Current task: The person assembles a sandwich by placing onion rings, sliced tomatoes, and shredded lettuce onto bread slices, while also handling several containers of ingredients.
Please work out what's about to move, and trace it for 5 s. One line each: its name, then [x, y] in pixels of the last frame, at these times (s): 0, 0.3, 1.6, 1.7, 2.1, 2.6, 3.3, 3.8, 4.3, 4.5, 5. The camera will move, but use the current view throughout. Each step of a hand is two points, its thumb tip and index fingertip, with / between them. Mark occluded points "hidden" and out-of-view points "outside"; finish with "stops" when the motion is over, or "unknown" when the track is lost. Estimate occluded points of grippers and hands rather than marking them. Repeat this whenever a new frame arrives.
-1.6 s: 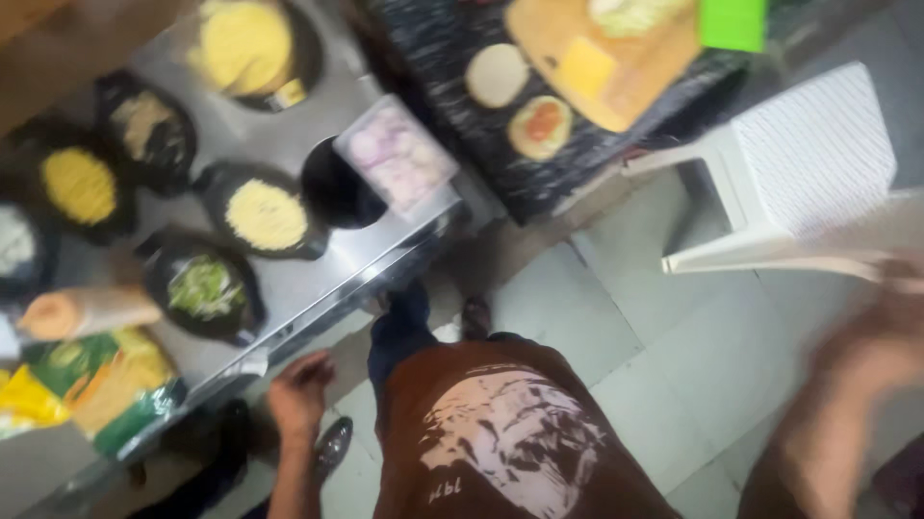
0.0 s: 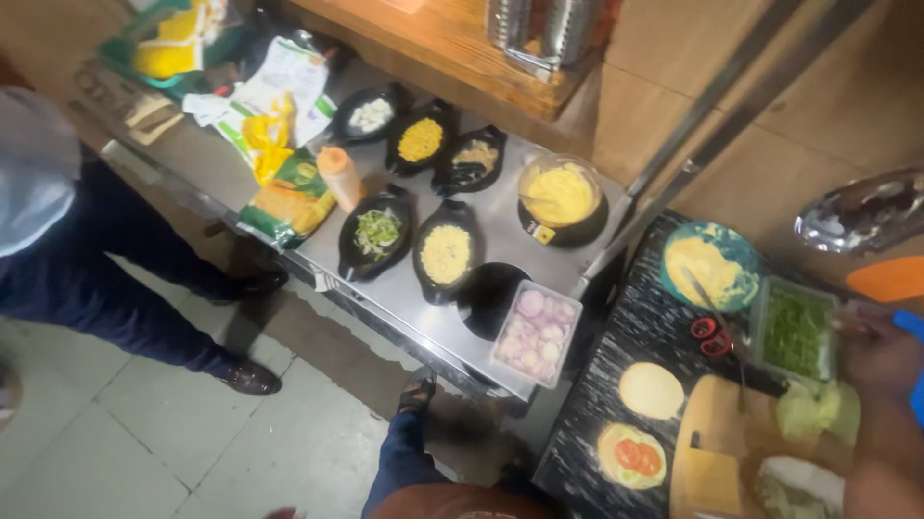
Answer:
black oval dish of sliced green peppers and onion: [375, 234] [375, 234] [375, 234] [375, 234] [346, 279] [341, 288] [348, 295] [339, 300] [482, 497] outside outside
left hand: [319, 470]/[305, 464] [338, 425]/[329, 418] [344, 280]/[347, 278] [342, 281]/[347, 277] [330, 294]/[333, 286] [326, 311]/[327, 304] [334, 329]/[321, 326] [310, 344]/[298, 341] [412, 500]/[408, 484] outside outside
right hand: [837, 346]/[846, 348] [811, 324]/[813, 323] [375, 266]/[375, 262] [380, 272]/[377, 267] [387, 301]/[383, 287] [362, 315]/[364, 298] [354, 307]/[356, 278] [338, 324]/[332, 291] outside outside outside

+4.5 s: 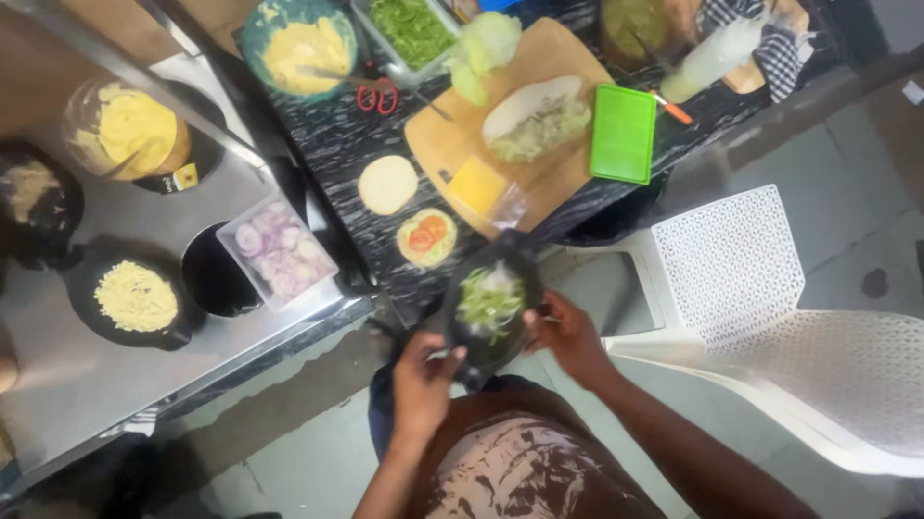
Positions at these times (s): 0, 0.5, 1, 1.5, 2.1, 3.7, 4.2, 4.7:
black oval dish of sliced green peppers and onion: [491, 304] [615, 209] [766, 120] [761, 21] stops
black and white checkered cloth: [754, 35] [754, 35] outside outside [855, 146] outside stops
left hand: [462, 354]/[448, 352] [581, 240]/[571, 234] [732, 152]/[717, 149] [764, 53]/[739, 62] [888, 98]/[862, 112] [524, 258]/[516, 256] unknown
right hand: [529, 321]/[527, 299] [706, 180]/[715, 168] outside outside [837, 131]/[832, 122] unknown

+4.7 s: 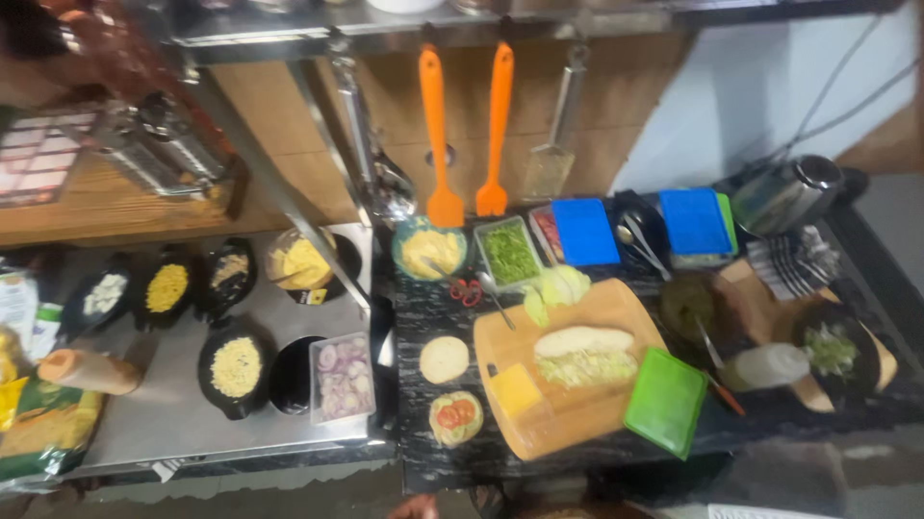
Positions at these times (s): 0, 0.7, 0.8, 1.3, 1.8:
small clear plastic lidded spice cup: hidden [657, 397] [657, 395] [630, 403] [646, 409]
left hand: [414, 490]/[423, 487] [643, 389]/[623, 373] [649, 393]/[634, 372] [593, 384]/[609, 367] [610, 371]/[642, 360]
right hand: [631, 102]/[640, 32] [688, 416]/[676, 426] [690, 413]/[680, 432] [671, 407]/[681, 430] [685, 400]/[658, 402]

